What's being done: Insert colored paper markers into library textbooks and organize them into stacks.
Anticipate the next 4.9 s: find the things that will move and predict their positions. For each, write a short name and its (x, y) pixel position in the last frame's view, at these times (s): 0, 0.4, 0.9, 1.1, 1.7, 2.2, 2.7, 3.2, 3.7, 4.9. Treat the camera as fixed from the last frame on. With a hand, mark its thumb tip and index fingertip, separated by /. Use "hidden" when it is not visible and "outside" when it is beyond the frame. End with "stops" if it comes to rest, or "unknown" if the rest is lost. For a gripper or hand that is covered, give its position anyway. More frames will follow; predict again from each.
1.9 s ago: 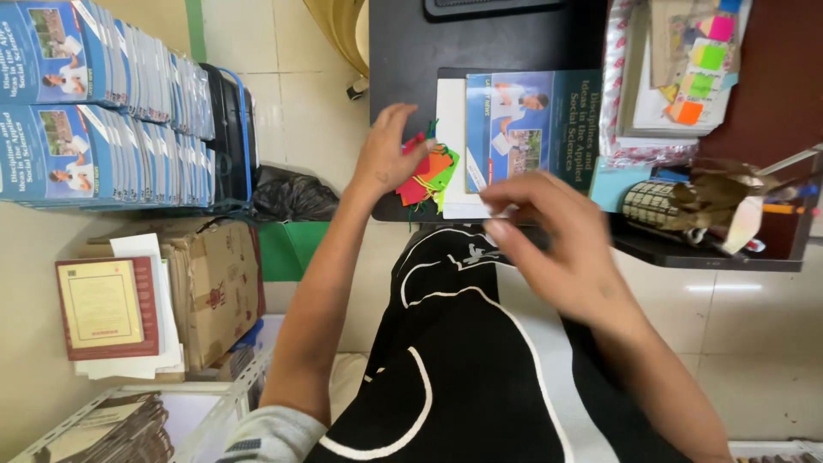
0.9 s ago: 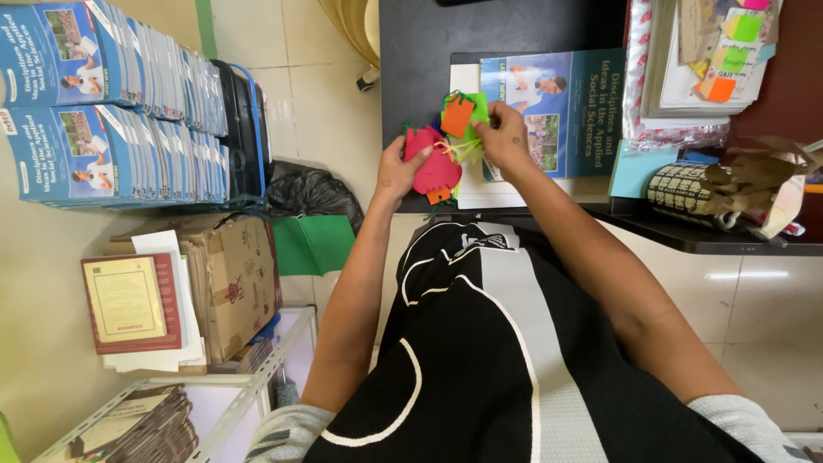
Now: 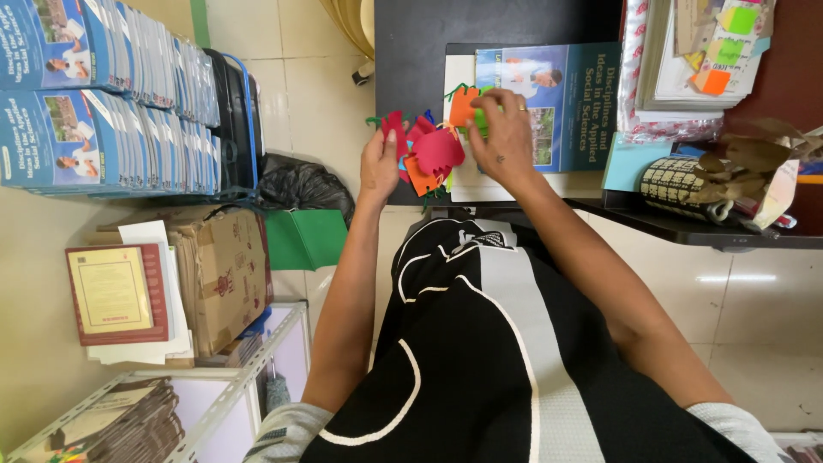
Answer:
bunch of mostly green paper markers: (482, 120) (468, 100) (468, 100) (468, 100) (468, 100) (468, 100) (478, 106) (474, 133) (458, 136) (419, 118)
bunch of red and orange paper markers: (432, 156) (424, 148) (415, 154) (411, 154) (401, 173) stops
orange paper marker with green yarn: (463, 107) (436, 105) stops
left hand: (394, 132)/(402, 121) (387, 140)/(380, 119) (378, 142)/(379, 136) (378, 142)/(379, 135) (416, 156)/(419, 132) (414, 153)/(428, 146) (403, 148)/(413, 145) (426, 111)/(441, 111) (460, 136)/(466, 119) (410, 119)/(414, 105)
right hand: (471, 123)/(477, 101) (451, 147)/(460, 125) (443, 146)/(455, 133) (442, 145)/(451, 130) (436, 150)/(440, 138) (427, 131)/(430, 115) (494, 97)/(506, 85) (486, 119)/(495, 110) (476, 111)/(474, 104) (468, 146)/(477, 127)

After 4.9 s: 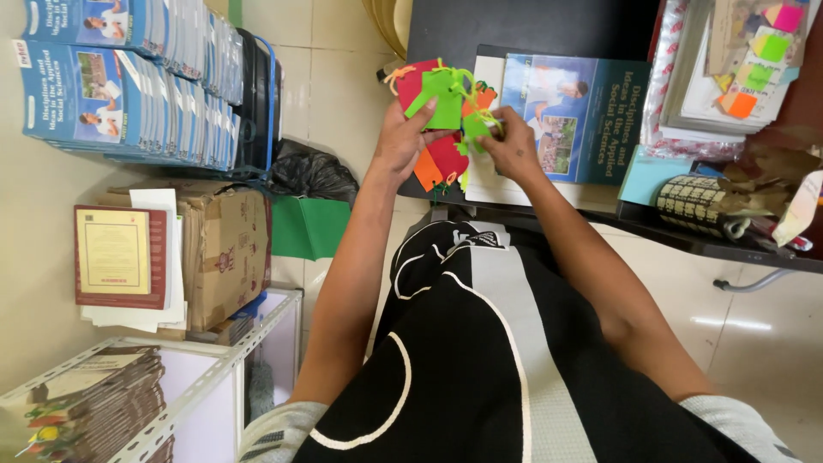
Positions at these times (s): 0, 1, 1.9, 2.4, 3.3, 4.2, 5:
bunch of mostly green paper markers: (441, 100) (483, 121) (479, 125) (533, 102) (467, 130) (381, 159) (311, 172)
bunch of red and orange paper markers: (441, 161) (441, 161) (441, 161) (441, 161) (441, 161) (441, 161) (367, 166)
orange paper marker with green yarn: (485, 98) (485, 98) (485, 98) (485, 98) (485, 98) (443, 106) (347, 174)
left hand: (432, 100)/(438, 86) (477, 121)/(485, 103) (466, 116)/(472, 97) (457, 106)/(460, 87) (463, 120)/(470, 108) (401, 160)/(400, 148) (362, 165)/(356, 150)
right hand: (481, 138)/(492, 120) (484, 120)/(491, 122) (488, 118)/(490, 105) (535, 91)/(546, 86) (486, 133)/(499, 115) (454, 108)/(469, 88) (401, 164)/(418, 125)

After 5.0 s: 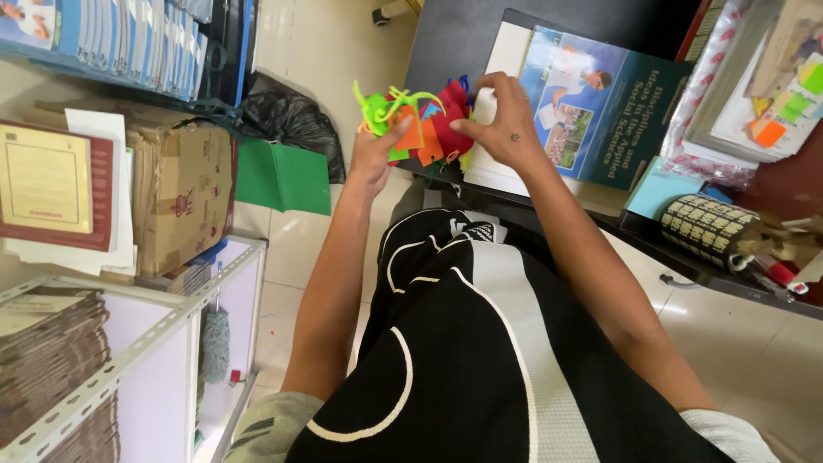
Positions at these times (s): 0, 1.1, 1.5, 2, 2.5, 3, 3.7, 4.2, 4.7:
bunch of mostly green paper markers: (388, 122) (404, 154) (509, 179) (628, 232) (690, 217) (786, 242) outside outside outside
bunch of red and orange paper markers: (445, 126) (482, 131) (694, 268) outside outside outside outside outside outside
orange paper marker with green yarn: (406, 130) (413, 159) hidden hidden hidden hidden outside outside outside
left hand: (409, 121)/(404, 104) (412, 151)/(411, 139) (515, 196)/(522, 181) (607, 244)/(617, 233) (649, 232)/(658, 230) (729, 246)/(743, 250) outside outside outside
right hand: (453, 128)/(480, 87) (453, 141)/(471, 123) (544, 216)/(560, 189) (642, 270)/(661, 259) (676, 253)/(689, 246) (749, 266)/(760, 265) outside outside outside

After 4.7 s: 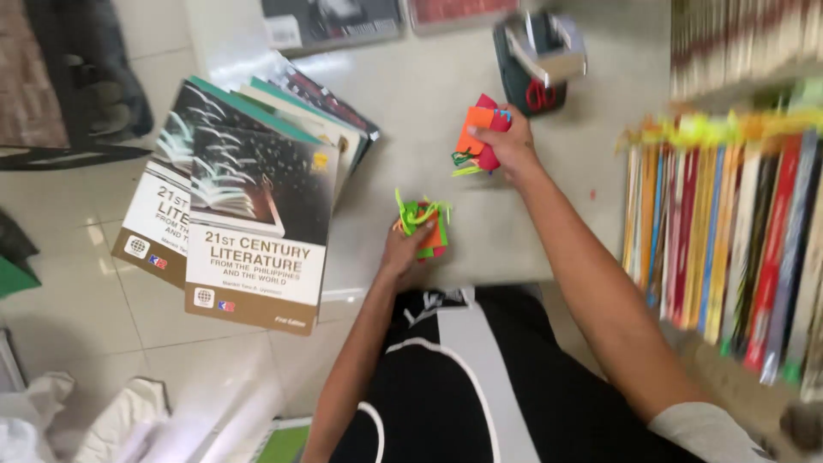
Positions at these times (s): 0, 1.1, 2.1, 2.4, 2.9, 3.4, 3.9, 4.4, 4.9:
bunch of mostly green paper markers: (424, 225) (477, 146) stops
bunch of red and orange paper markers: (482, 134) (422, 134) stops
orange paper marker with green yarn: (432, 234) (496, 133) (443, 184) (394, 211) (493, 201) (529, 211) (534, 218) (547, 213) (447, 220)
21st Century Literature textbook: (260, 225) (260, 225) (261, 256) (317, 242) (431, 226) (436, 234) (441, 222) (438, 226) (426, 233)
left hand: (430, 227)/(428, 213) (457, 234)/(447, 209) (263, 281)/(174, 272) (297, 283)/(265, 271) (396, 270)/(392, 249) (455, 289)/(430, 246) (466, 284)/(466, 236) (442, 291)/(446, 261) (376, 309)/(377, 305)
right hand: (469, 134)/(484, 119) (497, 156)/(517, 144) (436, 223)/(436, 188) (388, 260)/(387, 204) (469, 233)/(474, 186) (500, 238)/(519, 208) (508, 242)/(523, 215) (518, 234)/(534, 209) (451, 257)/(448, 228)

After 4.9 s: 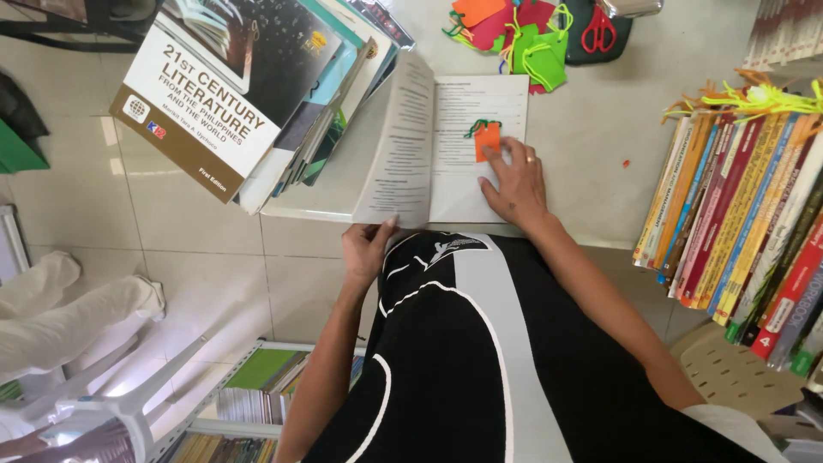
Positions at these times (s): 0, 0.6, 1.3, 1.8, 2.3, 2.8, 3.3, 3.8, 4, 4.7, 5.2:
orange paper marker with green yarn: (487, 141) (463, 80) (535, 118) (568, 114) (468, 148) (473, 142) (476, 144) (472, 143) (470, 141) (458, 124) (452, 99)
21st Century Literature textbook: (463, 150) (446, 142) (468, 147) (467, 150) (469, 155) (461, 153) stops
left hand: (393, 221)/(394, 219) (380, 219)/(380, 219) (416, 227)/(411, 216) (405, 226)/(395, 212) (430, 208)/(440, 181) (436, 165)/(443, 125) (443, 176)/(463, 145) (438, 157)/(469, 123) (434, 150)/(466, 116) (436, 117)/(466, 88) (438, 100)/(451, 63)
right hand: (482, 183)/(486, 150) (429, 138)/(461, 93) (518, 139)/(534, 126) (563, 126)/(578, 127) (477, 150)/(482, 136) (474, 187)/(473, 161) (473, 198)/(472, 162) (471, 204)/(470, 163) (468, 202)/(469, 158) (445, 181)/(447, 134) (438, 157)/(440, 108)

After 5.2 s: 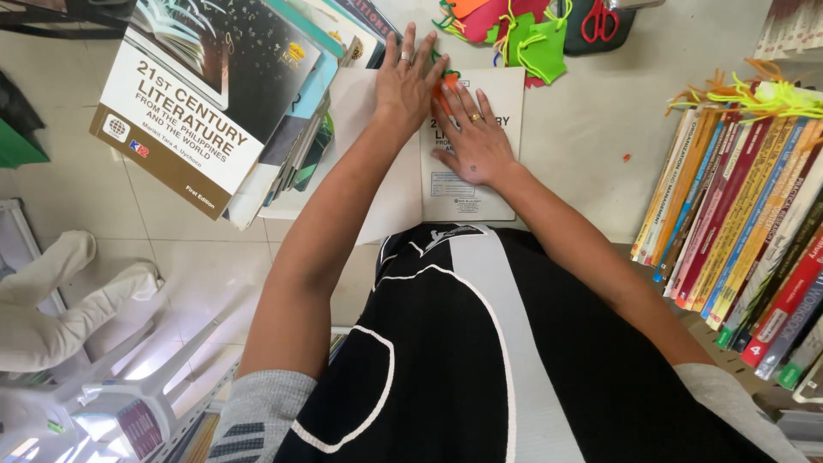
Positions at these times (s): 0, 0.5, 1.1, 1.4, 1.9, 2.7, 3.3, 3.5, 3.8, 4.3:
orange paper marker with green yarn: (447, 93) (423, 84) (426, 75) (427, 70) hidden hidden hidden hidden hidden hidden
21st Century Literature textbook: (463, 145) (452, 141) (445, 150) (460, 147) (469, 154) (469, 154) (469, 154) (468, 151) (476, 155) (481, 160)
left hand: (434, 93)/(446, 53) (371, 166)/(360, 114) (424, 210)/(413, 161) (439, 186)/(429, 150) (434, 88)/(438, 62) (433, 98)/(427, 68) (434, 99)/(426, 63) (441, 136)/(410, 92) (442, 158)/(415, 135) (450, 169)/(444, 141)
right hand: (434, 155)/(436, 104) (417, 150)/(418, 95) (431, 125)/(444, 82) (577, 108)/(587, 87) (469, 104)/(469, 85) (440, 82)/(438, 71) (439, 81)/(442, 59) (471, 122)/(494, 83) (506, 163)/(544, 134) (513, 183)/(542, 149)

